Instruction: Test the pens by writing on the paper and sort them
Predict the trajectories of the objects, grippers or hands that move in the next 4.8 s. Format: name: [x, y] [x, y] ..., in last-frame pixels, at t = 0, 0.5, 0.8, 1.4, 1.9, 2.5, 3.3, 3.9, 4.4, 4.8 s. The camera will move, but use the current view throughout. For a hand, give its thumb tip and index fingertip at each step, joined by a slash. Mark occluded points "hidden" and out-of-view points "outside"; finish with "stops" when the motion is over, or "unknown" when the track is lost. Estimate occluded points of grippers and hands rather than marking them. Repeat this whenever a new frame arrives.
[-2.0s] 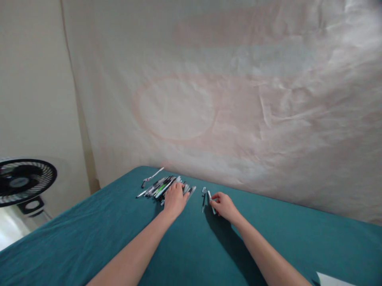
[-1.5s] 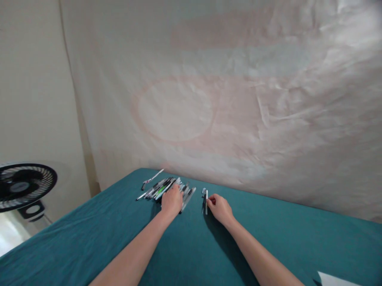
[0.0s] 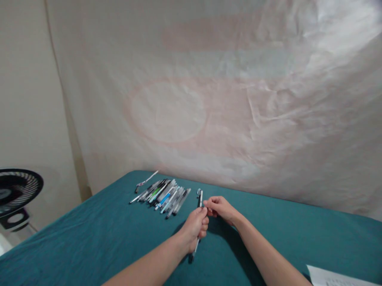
clear pen with black grip: [198, 238] [204, 238] [207, 237] [207, 234] [207, 230] [206, 234] [209, 231] [209, 229] [209, 228] [206, 226]
black pen cap: hidden [211, 198] [208, 195] stops
left hand: [209, 206]/[210, 213] [208, 206]/[211, 215] [211, 215]/[213, 216] [208, 215]/[213, 213] [207, 211]/[210, 212] [210, 212]/[213, 215] [215, 215]/[215, 216] [213, 214]/[215, 218] [213, 215]/[216, 219] [208, 209]/[211, 212]
right hand: [205, 202]/[210, 210] [210, 193]/[211, 201] [207, 190]/[209, 192] [205, 189]/[206, 191] [210, 190]/[210, 196] [208, 205]/[210, 214] [213, 204]/[211, 206] [213, 202]/[210, 207] [216, 199]/[212, 199] [208, 197]/[207, 194]

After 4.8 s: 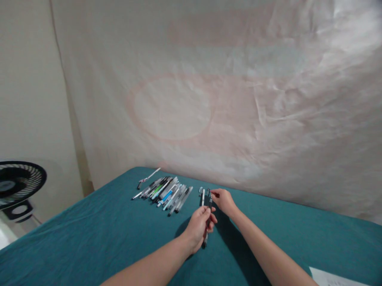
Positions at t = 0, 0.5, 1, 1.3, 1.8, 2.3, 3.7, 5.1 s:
clear pen with black grip: [208, 224] [204, 221] [205, 220] [207, 220] [210, 223] [210, 221] [211, 203] [211, 203]
left hand: [212, 207]/[214, 211] [208, 204]/[210, 207] [208, 205]/[211, 208] [211, 207]/[213, 210] [214, 210]/[217, 214] [210, 206]/[214, 210] [185, 198]/[183, 197] [232, 220]/[229, 225]
right hand: [211, 195]/[209, 193] [207, 195]/[207, 195] [210, 190]/[208, 197] [210, 192]/[210, 197] [217, 184]/[218, 189] [211, 191]/[211, 197] [214, 194]/[215, 199] [237, 203]/[238, 214]

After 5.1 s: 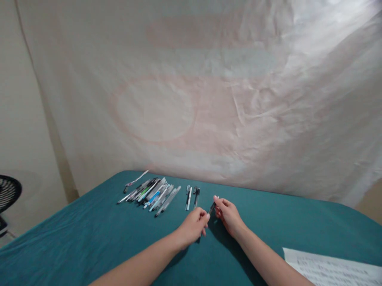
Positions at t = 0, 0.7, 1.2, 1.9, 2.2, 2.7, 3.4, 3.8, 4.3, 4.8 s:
clear pen with dark grip: [211, 211] [209, 219] [209, 219] [208, 220] [209, 219] [209, 219] [209, 221] [209, 222] [210, 223] [206, 217]
right hand: [216, 198]/[218, 208] [218, 196]/[212, 201] [218, 197]/[213, 201] [216, 199]/[217, 207] [217, 198]/[212, 202] [217, 198]/[212, 200] [216, 199]/[214, 203] [217, 198]/[214, 203] [219, 193]/[216, 192] [203, 190]/[203, 190]

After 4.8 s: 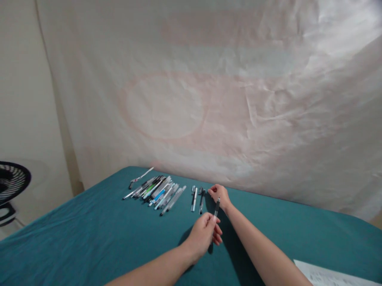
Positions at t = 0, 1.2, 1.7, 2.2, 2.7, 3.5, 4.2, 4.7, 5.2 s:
clear pen with dark grip: [215, 220] [215, 222] [214, 221] [206, 214] [211, 200] [208, 205] stops
thin pen ink refill: hidden [222, 193] [211, 200] [205, 205] [205, 205] [205, 205] [205, 205] hidden hidden
frosted translucent pen: [174, 200] [174, 200] [174, 200] [174, 200] [174, 200] [174, 200] [178, 193] [208, 212] [224, 239]
frosted pen cap: hidden hidden hidden hidden hidden hidden hidden [217, 193] [222, 209]
left hand: [216, 217]/[219, 222] [218, 218]/[220, 224] [218, 216]/[220, 223] [210, 210]/[214, 216] [203, 202]/[203, 198] [178, 197]/[177, 195] [178, 197]/[175, 196] [210, 210]/[208, 216] [227, 214]/[228, 223]
right hand: [209, 191]/[210, 192] [226, 179]/[225, 181] [210, 188]/[213, 192] [209, 190]/[210, 197] [213, 192]/[214, 198] [215, 193]/[210, 192] [217, 198]/[206, 190] [218, 193]/[214, 198] [226, 207]/[223, 215]

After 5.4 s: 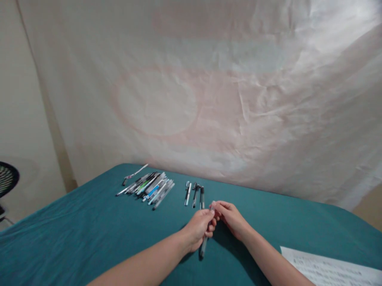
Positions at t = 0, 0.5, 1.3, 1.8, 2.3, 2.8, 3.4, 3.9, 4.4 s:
frosted translucent pen: [207, 230] [201, 235] [202, 236] [203, 234] [201, 230] stops
frosted pen cap: [213, 205] hidden hidden [212, 193] [206, 188] [207, 189] [206, 192] [206, 192] [206, 188]
left hand: [217, 209]/[216, 218] [214, 208]/[215, 219] [216, 209]/[217, 219] [211, 210]/[214, 216] [209, 210]/[212, 213] [210, 209]/[212, 213] [208, 207]/[211, 211] stops
right hand: [214, 203]/[212, 211] [213, 206]/[216, 218] [214, 205]/[216, 215] [210, 190]/[211, 194] [207, 187]/[206, 188] [210, 188]/[207, 187] [211, 191]/[209, 194] [209, 193]/[209, 192] [207, 189]/[206, 186]

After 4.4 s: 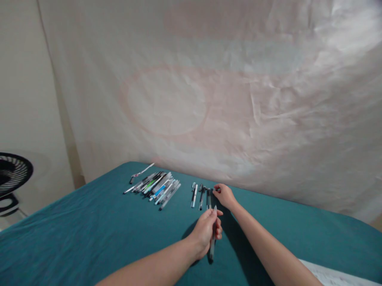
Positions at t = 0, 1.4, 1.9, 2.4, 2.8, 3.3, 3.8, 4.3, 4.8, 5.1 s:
frosted translucent pen: [214, 233] [218, 209] [218, 210] [218, 209] [217, 209] [217, 209] [217, 209] [217, 210] [216, 210] [213, 207]
left hand: [218, 209]/[220, 214] [225, 212]/[224, 211] [223, 210]/[223, 209] [223, 209]/[221, 210] [222, 209]/[220, 209] [221, 208]/[220, 209] [221, 208]/[219, 209] [221, 209]/[219, 210] [220, 208]/[218, 210] [217, 205]/[215, 207]
right hand: [215, 191]/[214, 188] [239, 220]/[234, 232] [238, 222]/[235, 231] [237, 220]/[232, 231] [238, 220]/[232, 232] [236, 221]/[232, 232] [235, 222]/[231, 231] [235, 222]/[229, 230] [233, 225]/[229, 232] [232, 225]/[230, 234]

